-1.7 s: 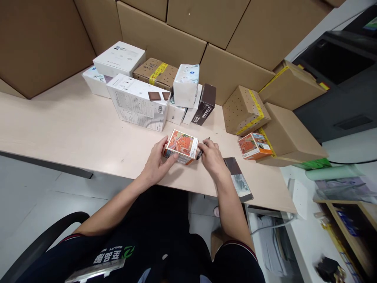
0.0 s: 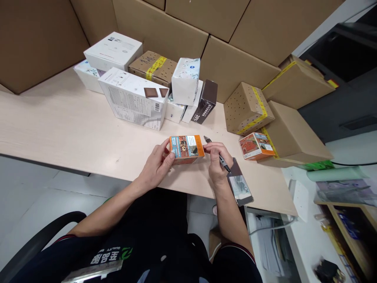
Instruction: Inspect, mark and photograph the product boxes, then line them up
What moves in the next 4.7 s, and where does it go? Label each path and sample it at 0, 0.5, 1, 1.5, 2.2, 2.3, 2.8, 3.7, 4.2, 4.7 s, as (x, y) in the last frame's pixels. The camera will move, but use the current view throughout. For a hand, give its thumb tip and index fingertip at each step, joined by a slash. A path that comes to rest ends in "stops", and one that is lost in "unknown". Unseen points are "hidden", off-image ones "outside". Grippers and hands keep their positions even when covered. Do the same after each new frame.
small orange and teal printed box: (187, 148) (185, 148) (185, 150) (186, 150) (189, 158) stops
black and clear pen: (219, 155) (222, 154) (226, 150) (226, 143) (223, 143) (225, 143) (219, 146) (221, 146) (207, 142) (202, 146)
smartphone in a clear case: (239, 182) (239, 182) (239, 182) (239, 182) (239, 182) (239, 182) (239, 182) (239, 182) (239, 182) (229, 170)
left hand: (173, 155)/(172, 139) (175, 161)/(172, 140) (171, 163)/(176, 145) (173, 163)/(181, 152) (166, 164)/(182, 156) (166, 164)/(182, 155) (169, 163)/(184, 154) (169, 165)/(184, 154) (178, 166)/(184, 154) (177, 166)/(183, 154)
right hand: (214, 150)/(206, 151) (221, 148)/(212, 150) (219, 145)/(223, 142) (224, 141)/(238, 128) (228, 137)/(215, 140) (227, 137)/(213, 137) (204, 140)/(200, 144) (210, 139)/(205, 142) (206, 155)/(201, 144) (220, 168)/(238, 156)

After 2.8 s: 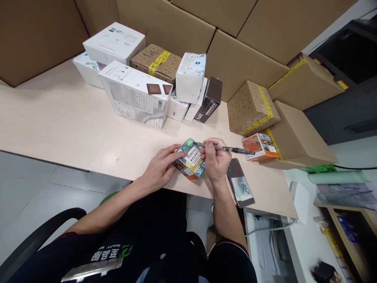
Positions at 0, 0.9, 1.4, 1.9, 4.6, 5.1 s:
small orange and teal printed box: (190, 159) (191, 159) (193, 158) (194, 158) (208, 158) (208, 158)
black and clear pen: (226, 149) (228, 149) (210, 142) (205, 146) stops
smartphone in a clear case: (240, 183) (240, 183) (240, 183) (233, 172) (183, 173) (182, 173)
left hand: (170, 163)/(186, 154) (171, 165)/(186, 154) (180, 166)/(186, 154) stops
right hand: (208, 141)/(204, 145) (214, 139)/(208, 142) (208, 155)/(203, 144) (222, 168)/(240, 156) (200, 161)/(175, 153) (200, 160)/(176, 150)

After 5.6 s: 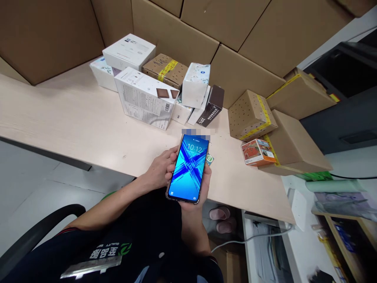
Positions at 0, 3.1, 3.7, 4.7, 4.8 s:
small orange and teal printed box: (258, 153) (249, 143) (191, 145) (182, 148) (184, 147)
smartphone in a clear case: (188, 167) (233, 184) stops
right hand: (204, 159)/(178, 151) (246, 150)/(255, 139) (196, 151)/(195, 141) (199, 157)/(198, 141) (190, 160)/(196, 143)

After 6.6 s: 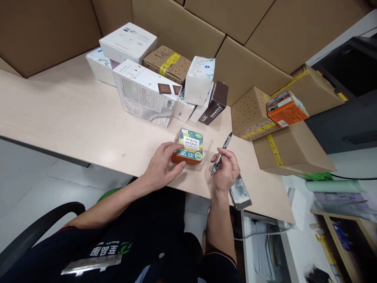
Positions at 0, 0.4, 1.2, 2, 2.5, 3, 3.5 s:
small orange and teal printed box: (188, 146) (196, 154) (194, 153) (193, 152) (196, 153) stops
black and clear pen: (221, 153) (240, 161) (228, 149) (224, 149) (230, 151) (216, 146) hidden
smartphone in a clear case: (239, 190) (239, 190) (239, 190) (239, 190) (239, 190) (239, 190) (232, 176)
left hand: (184, 163)/(184, 147) (186, 172)/(195, 159) (187, 172)/(199, 163) (188, 172)/(197, 163) (186, 170)/(197, 162) (185, 168)/(197, 161) (183, 168)/(196, 161)
right hand: (222, 156)/(216, 149) (243, 154)/(241, 158) (208, 138)/(205, 147) (204, 140)/(202, 149) (215, 137)/(210, 144) (217, 158)/(212, 148) (222, 175)/(239, 163)

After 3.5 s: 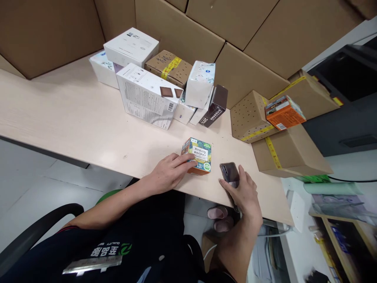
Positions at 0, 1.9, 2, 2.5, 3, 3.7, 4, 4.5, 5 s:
small orange and teal printed box: (197, 156) (185, 150) (189, 151) (196, 156) (197, 154) (257, 152) (254, 152) (257, 154) (257, 154)
smartphone in a clear case: (232, 177) (198, 181) (208, 182) (221, 173) (230, 179) stops
white and blue floral tissue pack: (200, 84) (200, 84) (200, 84) (200, 84) (200, 84) (200, 84) (200, 84) (200, 78) (235, 97)
left hand: (184, 169)/(197, 163) (187, 174)/(188, 171) (187, 173)/(193, 168) (183, 170)/(194, 157) (175, 169)/(192, 154) (177, 167)/(189, 154) (178, 167)/(190, 154) (177, 165)/(188, 156) (175, 159)/(178, 144)
right hand: (221, 177)/(238, 165) (213, 166)/(182, 164) (226, 170)/(196, 163) (217, 173)/(227, 166) (187, 163)/(201, 150) (251, 153)/(268, 153) (244, 146)/(264, 142) (189, 75)/(195, 71) (267, 111)/(256, 108)

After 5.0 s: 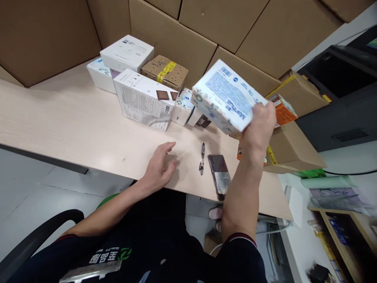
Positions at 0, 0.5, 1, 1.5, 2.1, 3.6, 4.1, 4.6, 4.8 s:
black and clear pen: (202, 158) (202, 158) hidden hidden hidden hidden (225, 153) (221, 156) (221, 151)
white and blue floral tissue pack: (229, 98) (183, 149) (184, 147) (183, 144) (184, 151) (183, 150) (185, 150) stops
left hand: (174, 160)/(176, 145) (159, 149)/(164, 135) (166, 154)/(162, 138) (164, 153)/(162, 137) (157, 151)/(156, 140) (157, 156)/(160, 142) (169, 163)/(176, 152) (177, 166)/(184, 154) (178, 165)/(184, 154)
right hand: (259, 110)/(249, 108) (203, 143)/(197, 139) (207, 148)/(201, 140) (204, 149)/(199, 144) (216, 150)/(205, 152) (203, 160)/(200, 151) (226, 152)/(227, 145) (207, 148)/(205, 143) (201, 149)/(199, 151)

